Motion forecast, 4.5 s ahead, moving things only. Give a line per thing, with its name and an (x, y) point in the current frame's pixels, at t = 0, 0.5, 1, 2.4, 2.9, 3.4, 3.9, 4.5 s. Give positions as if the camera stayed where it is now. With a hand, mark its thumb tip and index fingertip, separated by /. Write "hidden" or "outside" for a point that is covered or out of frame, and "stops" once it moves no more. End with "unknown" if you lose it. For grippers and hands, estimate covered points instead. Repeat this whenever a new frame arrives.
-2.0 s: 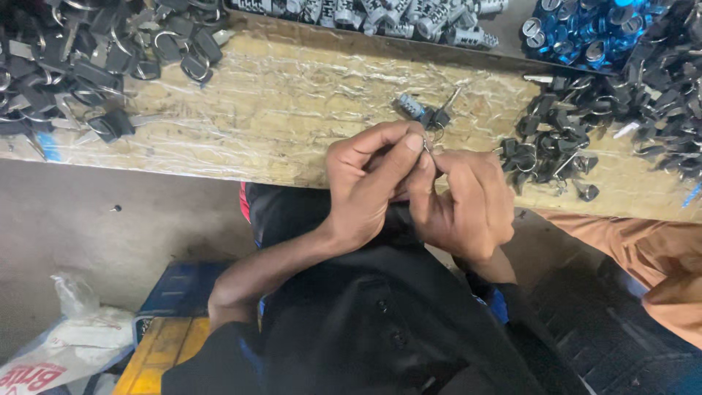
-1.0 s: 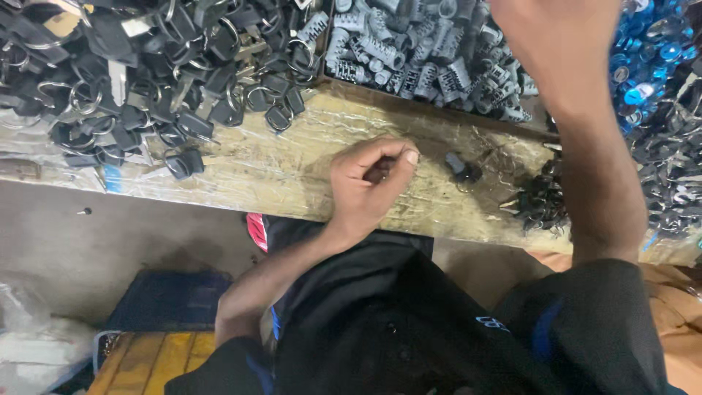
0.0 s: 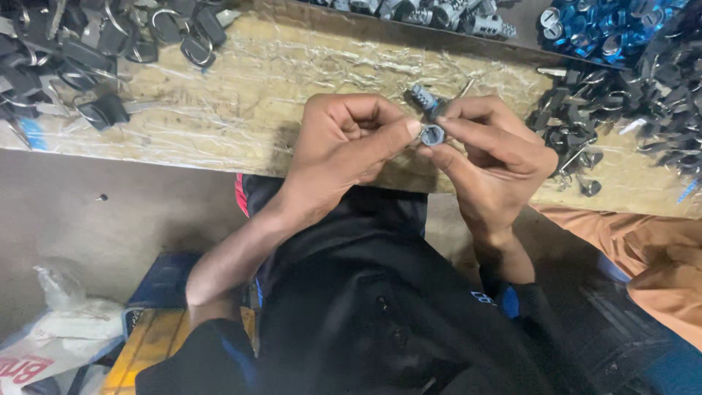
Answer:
black-headed keys on a ring with a grey lock cylinder: (437, 108) (437, 108) (437, 108) (437, 108) (437, 108) (437, 108) (437, 108) (423, 171)
grey lock cylinder: (432, 135) (423, 138) (416, 138) (375, 108) (449, 153) (405, 209) (351, 134) (370, 151)
blue lock cap: hidden hidden hidden hidden (459, 149) (408, 141) (360, 133) (378, 149)
left hand: (408, 129)/(410, 141) (411, 135)/(403, 135) (404, 133)/(395, 138) (383, 108)/(367, 108) (443, 163)/(432, 152) (422, 199)/(423, 190) (367, 136)/(364, 123) (384, 159)/(385, 142)
right hand: (423, 148)/(442, 126) (416, 151)/(436, 130) (410, 147)/(432, 134) outside (474, 144)/(484, 142) (399, 203)/(427, 185) (440, 135)/(461, 111) (425, 168)/(429, 159)

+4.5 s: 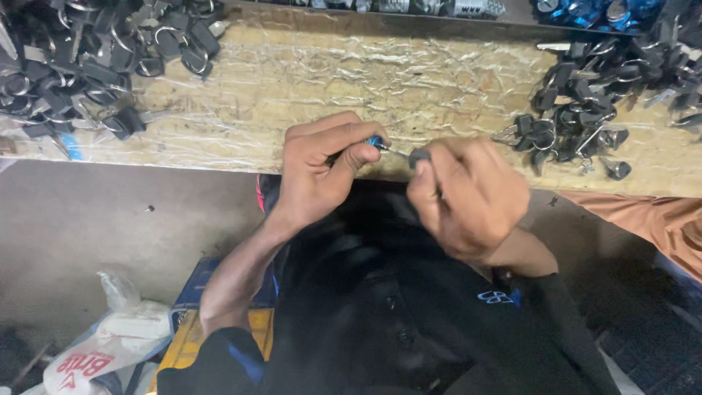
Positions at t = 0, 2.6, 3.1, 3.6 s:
left hand: (381, 151)/(383, 134) (375, 101)/(385, 101) (383, 89)/(380, 86) (370, 83)/(371, 90)
right hand: (421, 156)/(424, 146) (442, 37)/(441, 33) unknown

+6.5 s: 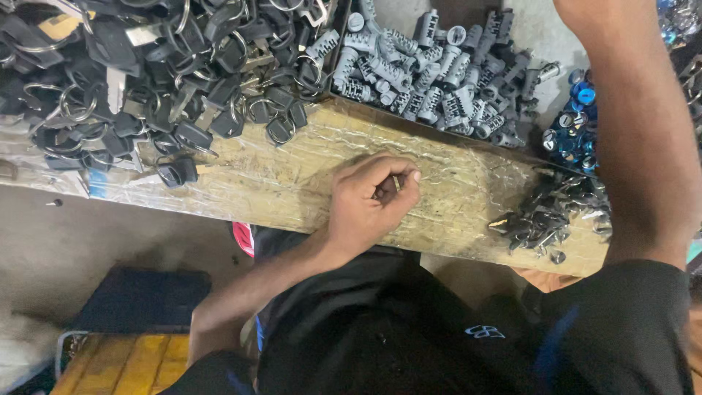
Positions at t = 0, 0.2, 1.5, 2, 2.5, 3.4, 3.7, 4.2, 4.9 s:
grey lock cylinder: hidden hidden hidden hidden hidden (456, 215) (443, 221) (445, 229) (409, 190)
small dark lock shutter piece: hidden hidden (432, 213) (417, 184) hidden hidden hidden hidden hidden
left hand: (417, 178)/(413, 174) (409, 170)/(407, 173) (419, 206)/(425, 207) (410, 189)/(416, 188) (399, 173)/(396, 179) (441, 216)/(440, 222) (433, 215)/(429, 222) (453, 247)/(445, 230) (407, 188)/(407, 184)

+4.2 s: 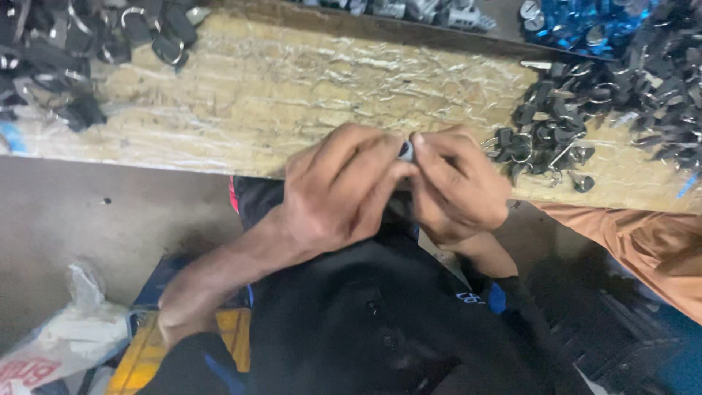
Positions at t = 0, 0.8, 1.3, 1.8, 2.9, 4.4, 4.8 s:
grey lock cylinder: (405, 151) (367, 116) (361, 109) (356, 112) hidden (371, 137) (361, 135)
blue lock cap: hidden hidden hidden hidden (419, 192) (383, 139) (371, 137)
black-headed key with ring: hidden hidden hidden hidden hidden (447, 135) (360, 87)
left hand: (408, 168)/(393, 147) (366, 115)/(363, 108) (360, 109)/(356, 100) (356, 105)/(353, 97) (428, 189)/(435, 184) (381, 143)/(390, 136) (367, 142)/(374, 132)
right hand: (409, 157)/(413, 140) outside outside unknown

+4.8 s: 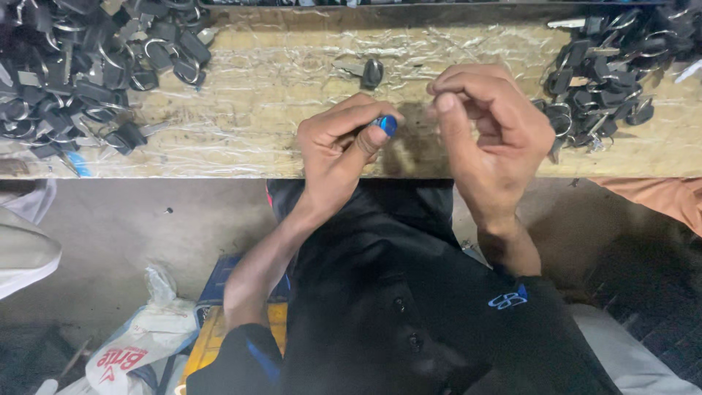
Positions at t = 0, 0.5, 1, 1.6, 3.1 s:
grey lock cylinder: (377, 124) (312, 118) (335, 128) hidden hidden
blue lock cap: (388, 125) (323, 118) (349, 128) (381, 148) hidden
black-headed key with ring: (371, 75) (413, 76) (405, 134) (416, 149) (425, 155)
left hand: (383, 131)/(391, 119) (322, 119)/(330, 109) (353, 139)/(356, 122) (376, 153)/(379, 135) (387, 123)/(382, 152)
right hand: (439, 99)/(442, 87) (395, 93)/(403, 63) (401, 147)/(422, 120) (413, 156)/(428, 150) (433, 131)/(457, 177)

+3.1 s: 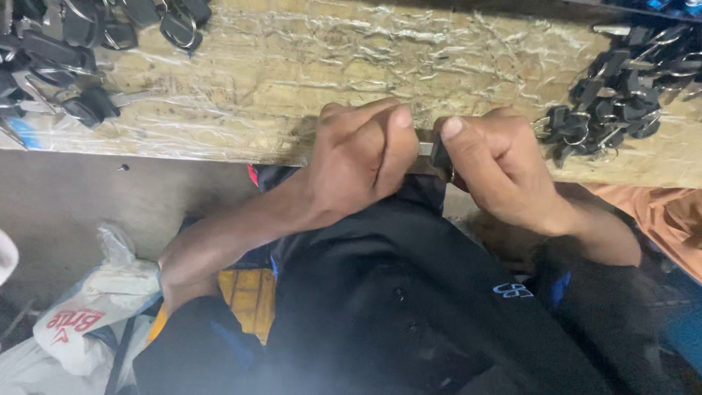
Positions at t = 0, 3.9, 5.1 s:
left hand: (409, 114)/(396, 143) (395, 65)/(392, 73) (440, 107)/(437, 103)
right hand: (454, 127)/(468, 175) outside (496, 65)/(491, 57)

